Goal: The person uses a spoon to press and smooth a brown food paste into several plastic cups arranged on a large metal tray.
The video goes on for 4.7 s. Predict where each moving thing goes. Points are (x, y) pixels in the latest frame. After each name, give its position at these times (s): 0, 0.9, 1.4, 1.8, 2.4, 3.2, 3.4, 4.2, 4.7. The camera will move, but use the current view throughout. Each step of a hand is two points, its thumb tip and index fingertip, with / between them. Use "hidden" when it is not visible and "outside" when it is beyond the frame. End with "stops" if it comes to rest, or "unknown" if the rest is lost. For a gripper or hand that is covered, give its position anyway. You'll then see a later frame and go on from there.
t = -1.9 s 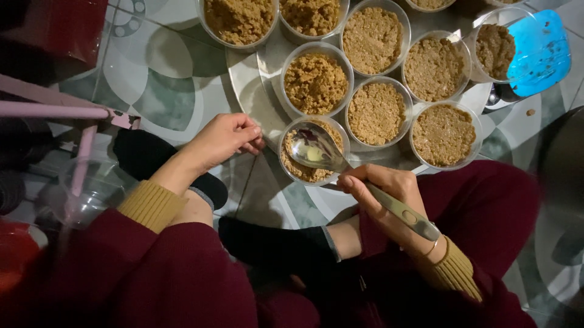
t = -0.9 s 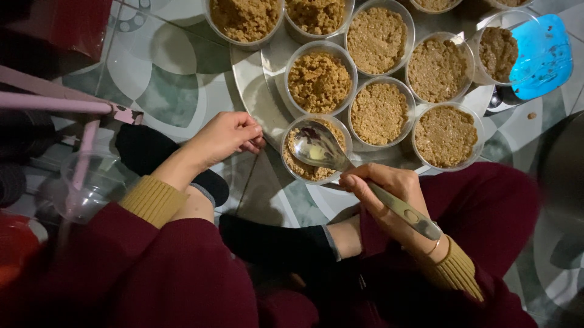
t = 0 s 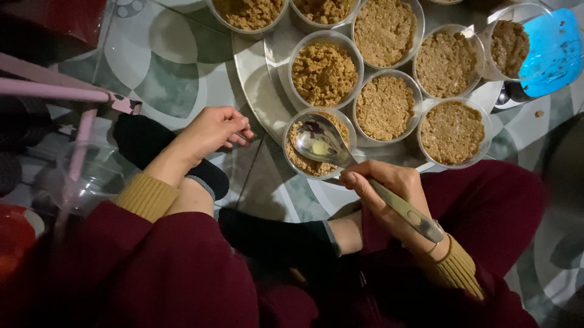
left hand: (245, 119)/(247, 127) (237, 118)/(240, 125) (234, 117)/(236, 124) (234, 117)/(236, 124) (233, 115)/(235, 123) stops

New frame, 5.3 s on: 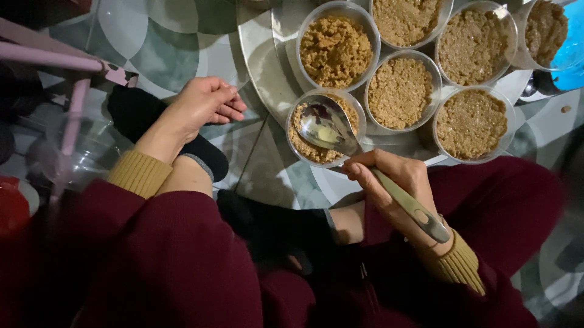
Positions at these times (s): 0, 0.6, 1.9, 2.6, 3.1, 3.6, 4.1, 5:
left hand: (233, 88)/(235, 97) (231, 87)/(232, 96) (228, 83)/(234, 93) (226, 81)/(232, 90) (225, 82)/(231, 90) (224, 82)/(231, 90) (222, 82)/(229, 90) (219, 80)/(226, 88)

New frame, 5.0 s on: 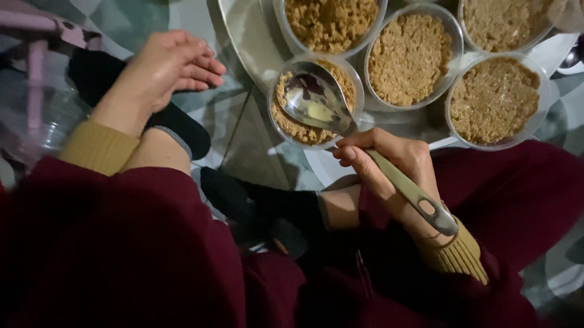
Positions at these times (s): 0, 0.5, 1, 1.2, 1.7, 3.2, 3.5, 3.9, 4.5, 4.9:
large metal spoon: (369, 151) (367, 157) (367, 153) (368, 152) (370, 146) (386, 164) (386, 160) (456, 150) (395, 195) (394, 198)
left hand: (204, 45)/(211, 55) (199, 46)/(208, 57) (198, 45)/(206, 55) (195, 44)/(204, 52) (190, 39)/(200, 45) (185, 39)/(196, 53) (183, 38)/(194, 53) (186, 45)/(195, 57) (184, 39)/(192, 54) (180, 38)/(190, 53)
right hand: (345, 155)/(340, 154) (346, 163)/(340, 155) (344, 157)/(339, 154) (345, 155)/(340, 153) (344, 148)/(343, 147) (358, 160)/(349, 142) (359, 153)/(354, 138) (433, 130)/(414, 117) (369, 184)/(356, 155) (366, 186)/(351, 157)

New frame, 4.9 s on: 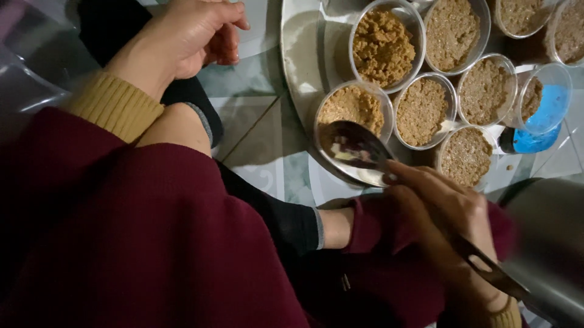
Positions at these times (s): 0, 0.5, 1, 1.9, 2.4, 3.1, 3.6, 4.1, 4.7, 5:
large metal spoon: (423, 206) (431, 181) (451, 175) (436, 199) (441, 180) (427, 203) (430, 211) (436, 195) (436, 192) (446, 195)
left hand: (240, 10)/(242, 27) (241, 9)/(245, 26) (241, 6)/(246, 26) (247, 8)/(252, 27) (250, 9)/(253, 27) (348, 84)/(336, 92) (342, 104)/(324, 110) (334, 115)/(320, 125) (334, 113)/(323, 118) (332, 106)/(315, 113)
right hand: (399, 192)/(387, 165) (405, 173)/(396, 151) (424, 142)/(407, 145) (453, 177)/(408, 184) (476, 164)/(418, 165) (448, 187)/(401, 186) (442, 191)/(399, 190) (448, 171)/(405, 172) (457, 174)/(412, 176) (472, 175)/(429, 179)

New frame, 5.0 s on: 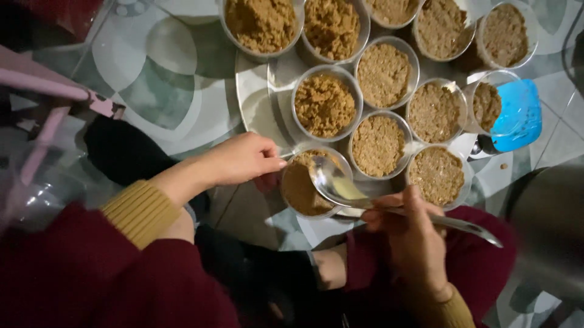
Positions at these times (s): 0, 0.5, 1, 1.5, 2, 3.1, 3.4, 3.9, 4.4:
large metal spoon: (401, 211) (423, 150) (419, 151) (398, 135) (408, 137) (416, 154) (405, 146) (383, 141) (408, 150)
left hand: (280, 165)/(268, 175) (180, 171)/(188, 176) (134, 232)/(156, 259) (92, 257)/(125, 272) (87, 267)/(114, 281) (77, 256)/(108, 276) (73, 253)/(107, 272) (72, 253)/(105, 272) (62, 257)/(95, 274)
right hand: (415, 189)/(383, 201) (410, 130)/(395, 134) (402, 140)/(390, 126) (381, 123)/(372, 109) (381, 117)/(373, 113) (381, 142)/(372, 130) (375, 134)/(365, 123) (366, 124)/(356, 121) (377, 141)/(369, 130)

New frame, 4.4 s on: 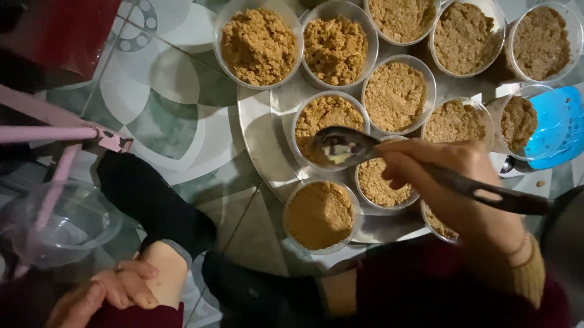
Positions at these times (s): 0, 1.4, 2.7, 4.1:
large metal spoon: (425, 171) (407, 151) (435, 145) (405, 177)
left hand: (91, 289)/(121, 303) (89, 293)/(113, 310) (88, 286)/(111, 299) (94, 282)/(120, 285)
right hand: (389, 163)/(380, 150) (382, 133)/(373, 140) (439, 114)/(406, 139) (433, 150)/(391, 170)

